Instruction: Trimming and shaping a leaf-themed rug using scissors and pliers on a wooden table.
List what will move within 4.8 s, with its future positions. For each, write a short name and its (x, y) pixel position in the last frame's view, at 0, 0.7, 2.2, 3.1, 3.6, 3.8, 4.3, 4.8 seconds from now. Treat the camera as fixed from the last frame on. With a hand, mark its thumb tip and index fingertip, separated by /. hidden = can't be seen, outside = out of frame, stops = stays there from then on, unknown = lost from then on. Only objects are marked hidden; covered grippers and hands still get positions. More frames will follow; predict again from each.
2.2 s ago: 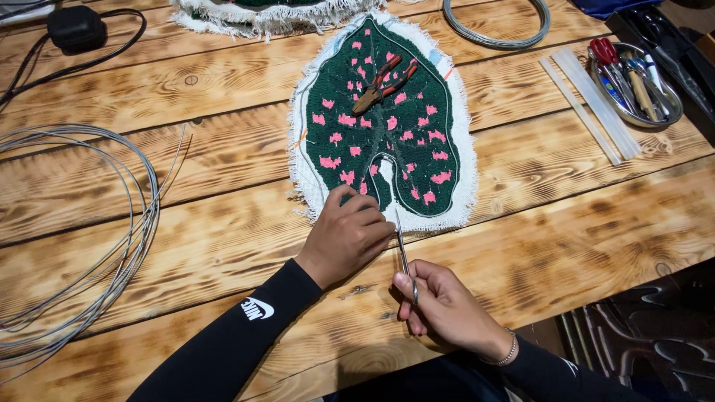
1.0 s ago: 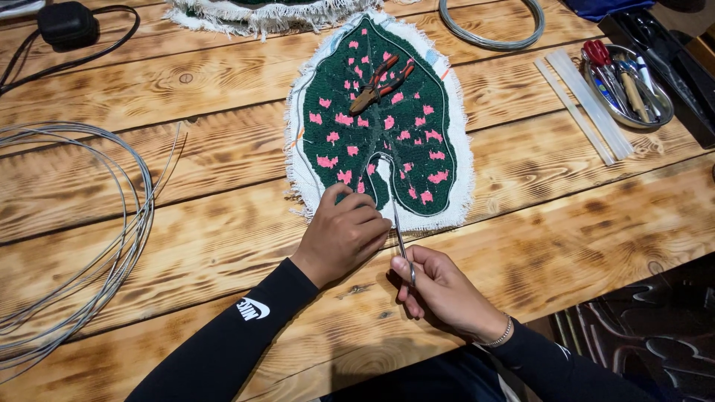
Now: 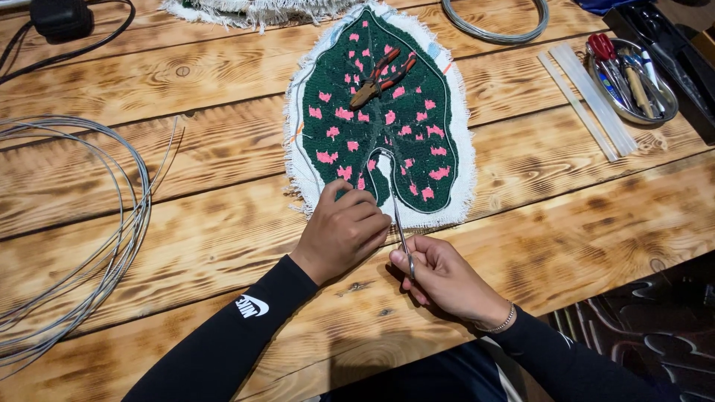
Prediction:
metal scissors: (402, 236) (401, 229) (399, 211) (397, 199) (399, 192) stops
right hand: (395, 253)/(400, 269) (393, 246)/(398, 263) (394, 224)/(394, 243) (392, 208)/(397, 232) (391, 197)/(397, 220) stops

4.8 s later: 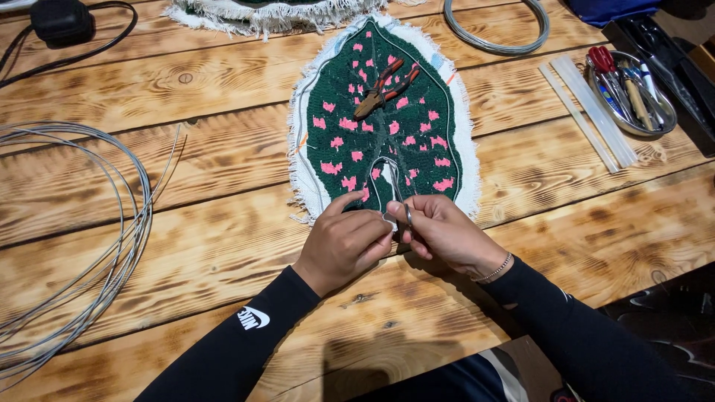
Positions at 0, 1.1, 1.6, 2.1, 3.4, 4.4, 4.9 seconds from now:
metal scissors: (400, 198) (406, 203) (444, 164) (456, 142) (423, 268) (422, 273) (423, 275)
left hand: (390, 237)/(386, 231) (389, 232)/(383, 228) (372, 206)/(355, 191) (318, 157)/(291, 133) (376, 232)/(370, 229) (383, 248)/(382, 241) (382, 248)/(381, 241)
right hand: (393, 206)/(400, 230) (408, 211)/(406, 236) (434, 201)/(443, 196) (444, 154)/(451, 154) (431, 291)/(436, 312) (426, 298)/(443, 313) (427, 304)/(441, 316)

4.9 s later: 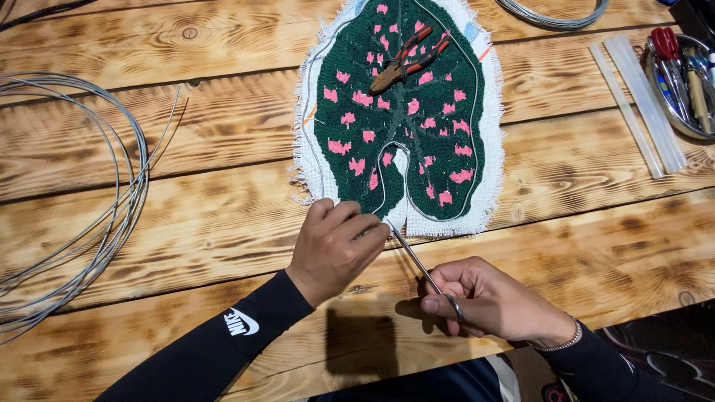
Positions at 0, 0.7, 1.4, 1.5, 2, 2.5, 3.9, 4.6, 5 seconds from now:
metal scissors: (423, 270) (425, 269) (424, 265) (423, 265) (423, 266) (424, 266) (415, 292) (414, 281) (408, 278)
left hand: (382, 238)/(382, 231) (383, 240)/(382, 231) (383, 239)/(381, 232) (384, 240)/(382, 233) (383, 239)/(381, 232) (382, 239)/(380, 231) (356, 243)/(354, 234) (367, 242)/(363, 232) (364, 237)/(361, 232)
right hand: (424, 302)/(437, 315) (427, 303)/(441, 314) (425, 297)/(440, 310) (423, 298)/(440, 311) (424, 300)/(441, 311) (426, 298)/(436, 312) (423, 328)/(430, 345) (421, 303)/(426, 331) (411, 297)/(411, 326)

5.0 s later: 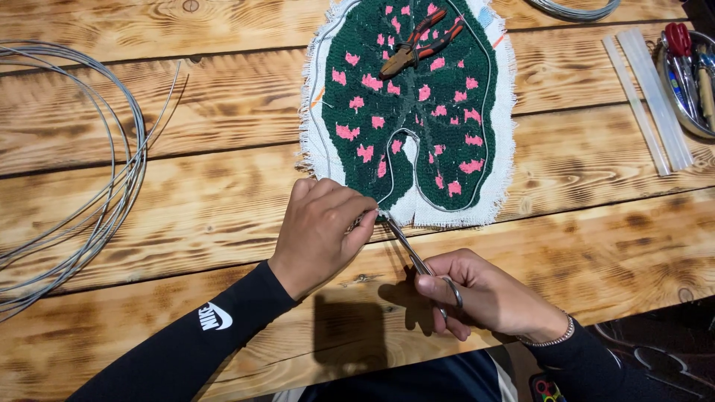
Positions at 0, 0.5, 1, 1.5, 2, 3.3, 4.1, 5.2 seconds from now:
metal scissors: (417, 260) (409, 265) (406, 266) (406, 265) (406, 266) (408, 266) (551, 110) outside
green and pink leaf-shaped rug: (408, 98) (409, 96) (409, 96) (410, 95) (409, 94) (410, 95) (401, 102) (376, 87)
left hand: (374, 217)/(370, 212) (379, 229)/(376, 219) (378, 229)/(376, 218) (377, 232)/(377, 221) (375, 231)/(376, 220) (374, 230)/(375, 221) (306, 114)/(285, 95) (311, 119)/(273, 101)
right hand: (420, 278)/(417, 307) (404, 291)/(404, 314) (399, 292)/(400, 315) (399, 291)/(407, 315) (402, 294)/(415, 316) (400, 292)/(412, 318) (515, 128)/(528, 135) (453, 38)/(477, 20)

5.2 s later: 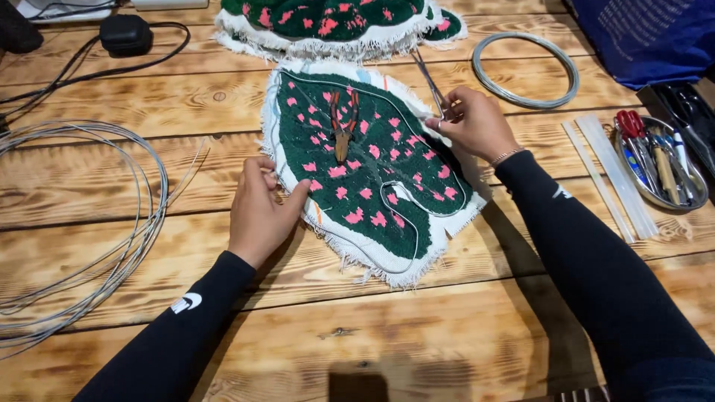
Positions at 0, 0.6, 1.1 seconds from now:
metal scissors: (433, 92) (455, 218) (450, 221)
left hand: (309, 187)/(279, 172) (407, 277)/(414, 262) (408, 275)/(411, 265)
right hand: (428, 126)/(447, 113) (449, 250)/(454, 249) (445, 251)/(449, 249)

